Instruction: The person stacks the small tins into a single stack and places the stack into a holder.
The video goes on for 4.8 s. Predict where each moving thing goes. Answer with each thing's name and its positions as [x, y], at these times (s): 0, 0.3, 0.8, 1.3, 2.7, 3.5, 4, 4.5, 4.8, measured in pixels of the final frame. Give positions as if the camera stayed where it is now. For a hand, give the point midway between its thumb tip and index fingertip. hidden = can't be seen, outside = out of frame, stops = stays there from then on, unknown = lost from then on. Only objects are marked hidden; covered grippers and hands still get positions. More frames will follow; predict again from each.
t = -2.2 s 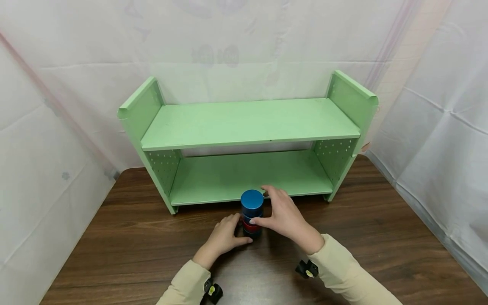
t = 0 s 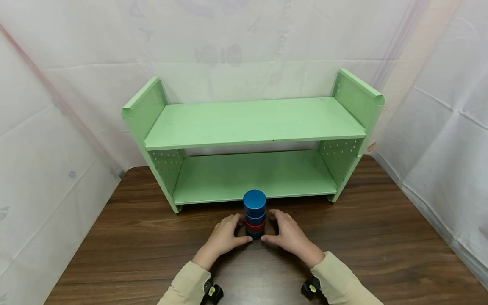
stack of blue and red tins: [255, 214] [255, 214] [255, 214] [255, 215] [255, 217] [256, 222] [258, 226] [259, 229] [259, 230]
right hand: [259, 225] [257, 226] [256, 228] [252, 229] [252, 232] [254, 239] [255, 243] stops

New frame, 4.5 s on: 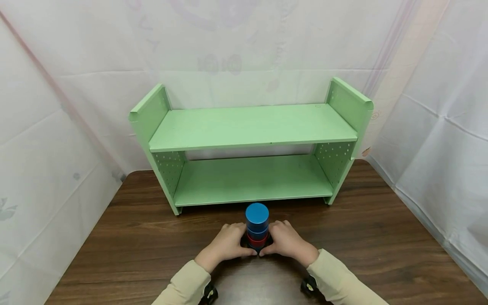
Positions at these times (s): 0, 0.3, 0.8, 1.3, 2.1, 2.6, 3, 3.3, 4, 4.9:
stack of blue and red tins: [257, 229] [257, 230] [256, 231] [257, 234] [256, 239] [255, 237] [252, 232] [253, 230] [251, 218] [250, 213]
left hand: [249, 243] [249, 244] [248, 245] [249, 248] [251, 255] [250, 255] [247, 252] [248, 248] [246, 239] [246, 235]
right hand: [254, 246] [254, 246] [252, 247] [252, 250] [254, 258] [253, 257] [251, 255] [252, 251] [247, 240] [248, 235]

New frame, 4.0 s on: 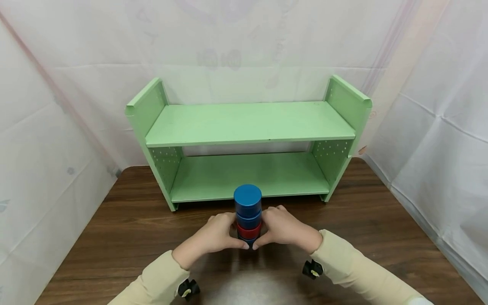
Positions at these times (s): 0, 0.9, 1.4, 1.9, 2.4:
stack of blue and red tins: [248, 215] [248, 210] [247, 204] [246, 197] hidden
left hand: [243, 236] [243, 232] [242, 227] [242, 221] unknown
right hand: [245, 237] [245, 232] [246, 227] [247, 222] unknown

